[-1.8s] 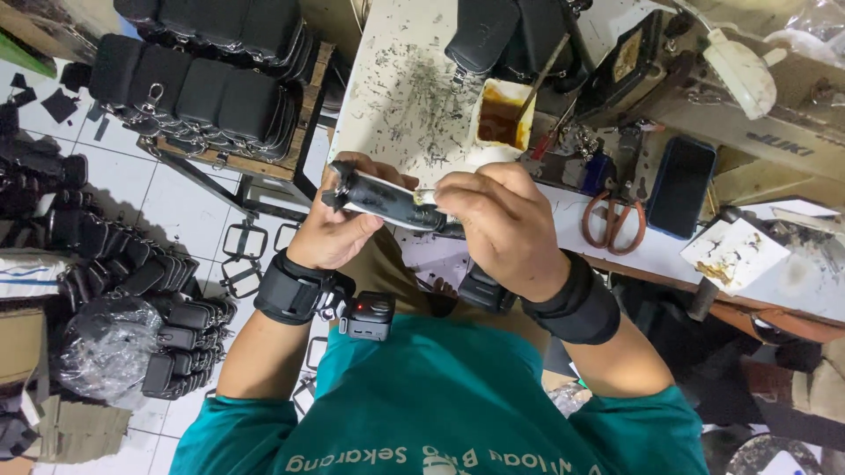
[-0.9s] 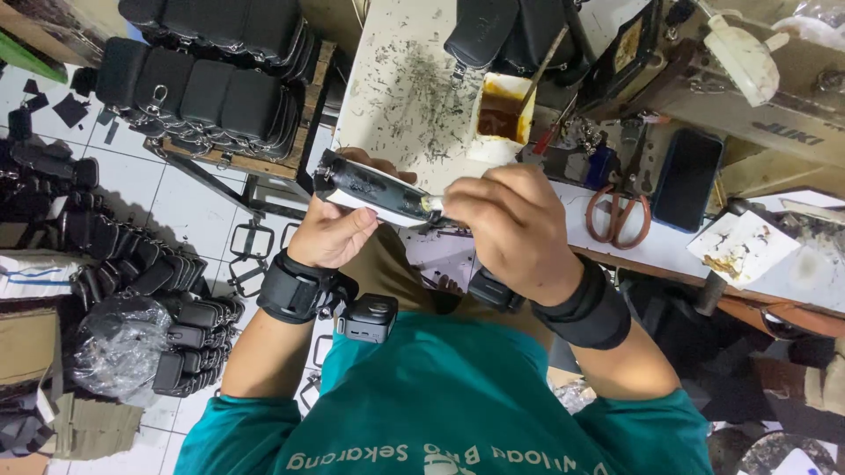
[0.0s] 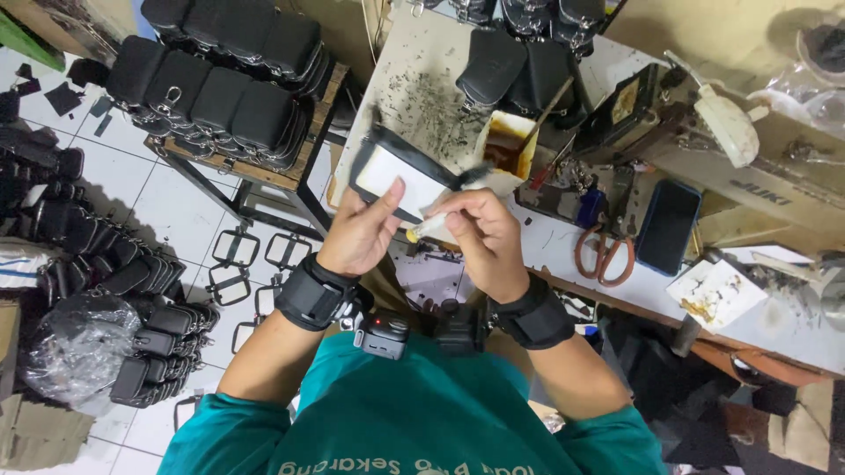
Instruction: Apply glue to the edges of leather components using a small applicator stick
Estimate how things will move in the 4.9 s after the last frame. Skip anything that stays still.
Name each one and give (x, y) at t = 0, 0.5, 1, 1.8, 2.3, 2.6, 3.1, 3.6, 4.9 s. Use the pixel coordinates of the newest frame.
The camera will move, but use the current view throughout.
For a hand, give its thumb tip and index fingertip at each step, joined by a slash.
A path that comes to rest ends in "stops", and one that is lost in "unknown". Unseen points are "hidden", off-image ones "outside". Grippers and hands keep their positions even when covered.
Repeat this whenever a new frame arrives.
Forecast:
open black zippered leather pouch with white lining: (407, 175) (425, 176) (386, 160) (397, 161) (432, 162) (433, 162) (434, 167) (437, 180) (437, 199)
small white glue applicator stick: (429, 227) (450, 221) (536, 140) (518, 160) (433, 174) (424, 169) (422, 189) (416, 210) (438, 177)
left hand: (401, 183)/(401, 149) (371, 184)/(386, 180) (341, 191)/(346, 186) (355, 192)/(356, 189) (398, 196)/(404, 188) (402, 202)/(408, 193) (402, 200)/(409, 193) stops
right hand: (449, 214)/(441, 210) (465, 208)/(459, 203) (549, 126)/(548, 127) (518, 145)/(519, 142) (449, 168)/(446, 163) (438, 164)/(436, 161) (434, 184)/(431, 185) (428, 208)/(425, 207) (466, 176)/(450, 181)

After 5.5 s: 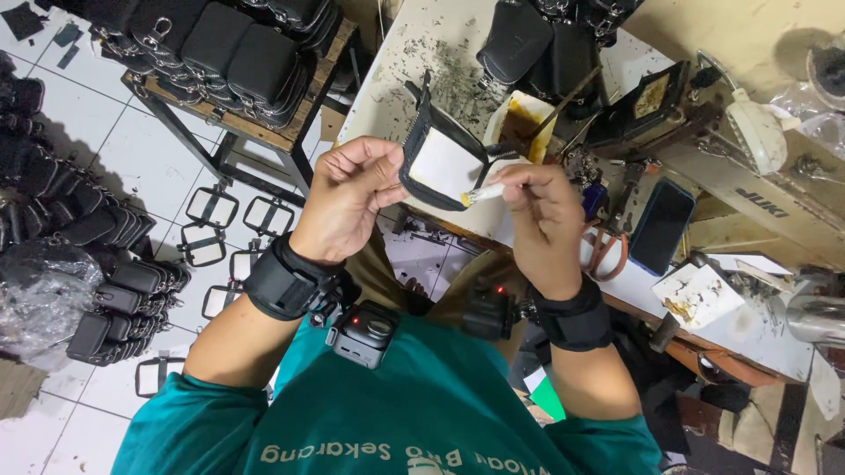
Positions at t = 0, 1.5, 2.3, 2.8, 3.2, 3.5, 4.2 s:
open black zippered leather pouch with white lining: (445, 158) (449, 168) (446, 167) (443, 173) (444, 175) (439, 179) (437, 180)
small white glue applicator stick: (486, 193) (458, 148) (436, 186) (431, 219) (431, 224) (439, 227) (449, 233)
left hand: (399, 153)/(406, 153) (414, 160)/(420, 161) (416, 160)/(424, 162) (418, 154)/(419, 161) (416, 152)/(414, 160) (415, 150)/(412, 159) (410, 148)/(402, 158)
right hand: (512, 183)/(502, 184) (480, 146)/(478, 143) (450, 188)/(447, 187) (457, 217)/(442, 226) (450, 236)/(442, 235) (460, 241)/(450, 241) (463, 251)/(458, 254)

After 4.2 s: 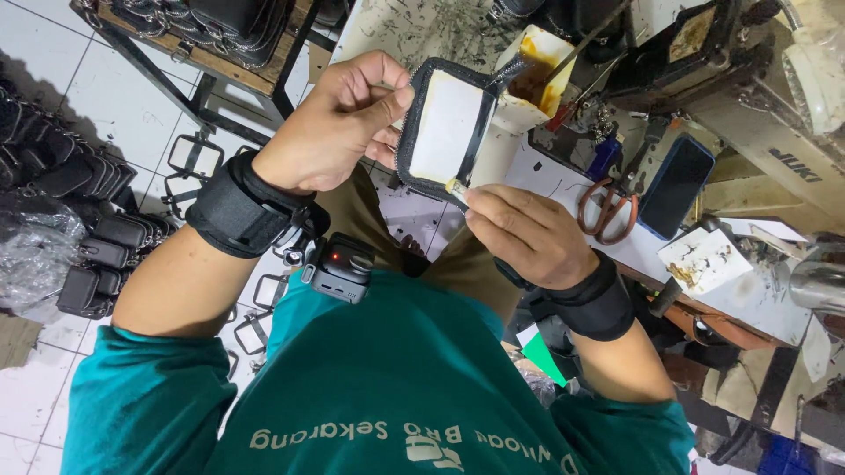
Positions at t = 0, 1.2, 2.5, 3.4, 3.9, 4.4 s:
open black zippered leather pouch with white lining: (448, 129) (459, 156) (445, 161) (488, 92) (478, 87) (414, 84)
small white glue applicator stick: (459, 191) (480, 182) (477, 194) (536, 125) (513, 127) (585, 101)
left hand: (416, 90)/(407, 101) (428, 123)/(431, 130) (417, 119)/(426, 125) (420, 122)/(446, 116) (423, 117)/(424, 110) (363, 95)/(361, 89)
right hand: (474, 212)/(469, 216) (490, 203)/(472, 192) (509, 202)/(486, 197) (570, 123)/(565, 122) (544, 126)/(541, 125) (604, 90)/(610, 89)

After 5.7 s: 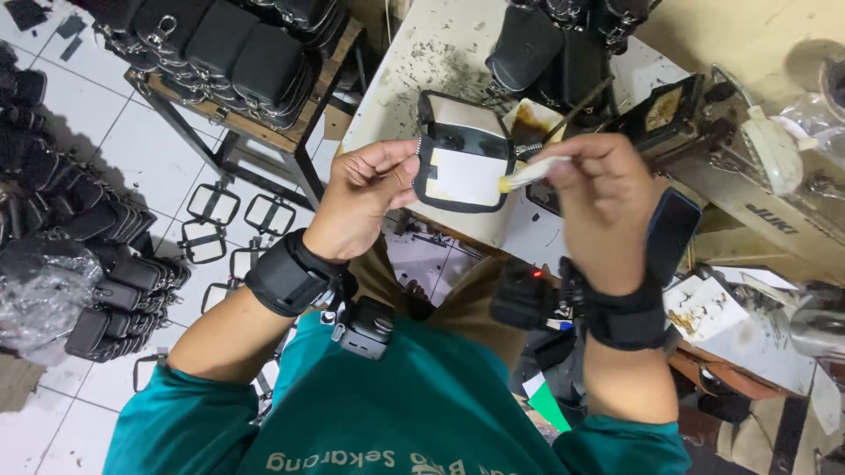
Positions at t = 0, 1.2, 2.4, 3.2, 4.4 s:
open black zippered leather pouch with white lining: (465, 153) (464, 158) (462, 173) (469, 168) (453, 154)
small white glue applicator stick: (531, 173) (452, 175) (451, 209) (450, 194) (493, 183)
left hand: (415, 162)/(419, 146) (433, 171)/(437, 158) (426, 173)/(433, 161) (430, 174)/(437, 161) (399, 131)/(408, 129)
right hand: (554, 158)/(554, 152) (465, 166)/(463, 166) (466, 220)/(451, 221) (463, 197)/(454, 202) (516, 178)/(517, 170)

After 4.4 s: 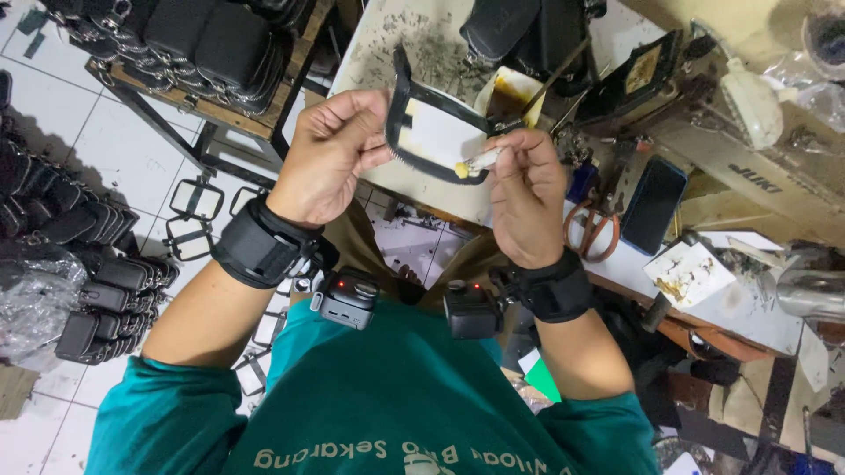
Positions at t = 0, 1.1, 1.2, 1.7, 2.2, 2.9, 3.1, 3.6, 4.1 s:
open black zippered leather pouch with white lining: (440, 132) (387, 119) (390, 122) (398, 129) (433, 139) (441, 149) (438, 148) (433, 142) (432, 149)
small white glue applicator stick: (482, 161) (528, 115) (524, 112) (525, 114) (472, 120) (443, 125) (436, 143) (423, 184) (425, 192)
left hand: (383, 110)/(393, 107) (353, 120)/(353, 125) (354, 122)/(357, 127) (366, 130)/(368, 132) (401, 134)/(408, 138) (415, 143)/(424, 144) (412, 139)/(420, 141) stops
right hand: (506, 154)/(507, 146) (541, 109)/(539, 106) (537, 105)/(532, 106) (541, 95)/(537, 95) (499, 102)/(495, 97) (465, 107)/(459, 105) (454, 132)/(450, 128) (451, 175)/(437, 175) (454, 185)/(442, 186)

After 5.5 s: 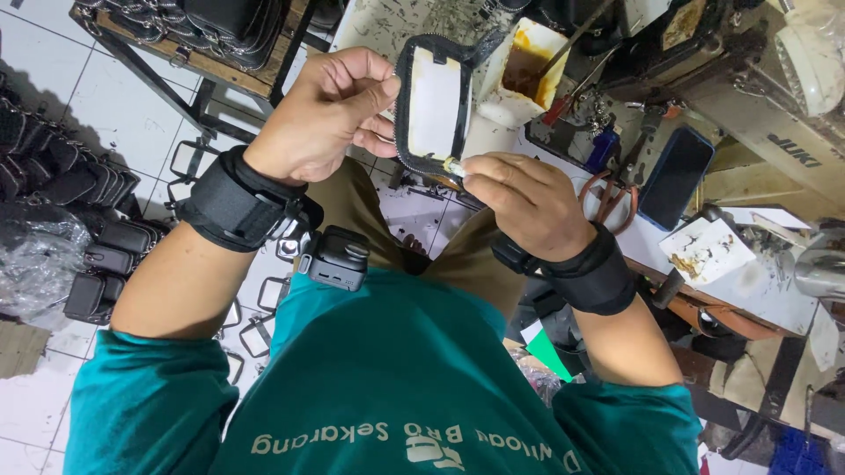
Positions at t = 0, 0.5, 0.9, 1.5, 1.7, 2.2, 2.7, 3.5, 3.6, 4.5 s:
open black zippered leather pouch with white lining: (436, 108) (452, 142) (443, 148) (422, 157) (314, 130) (125, 211) (148, 190) (118, 161) (118, 161) hidden
small white glue applicator stick: (454, 166) (457, 149) (451, 166) (426, 173) (458, 167) (407, 167) (385, 169) (492, 142) (533, 146) (639, 168)
left hand: (403, 91)/(403, 96) (419, 124)/(426, 135) (410, 124)/(419, 132) (399, 136)/(410, 137) (294, 123)/(295, 123) (122, 231)/(120, 236) (223, 240)/(217, 216) (189, 146)/(193, 175) (236, 110)/(236, 135) outside
right hand: (476, 183)/(468, 181) (491, 152)/(470, 160) (465, 181)/(448, 190) (448, 173)/(428, 176) (483, 173)/(481, 168) (429, 163)/(432, 160) (395, 158)/(399, 159) (516, 133)/(516, 129) (562, 138)/(561, 133) (666, 178)/(655, 168)

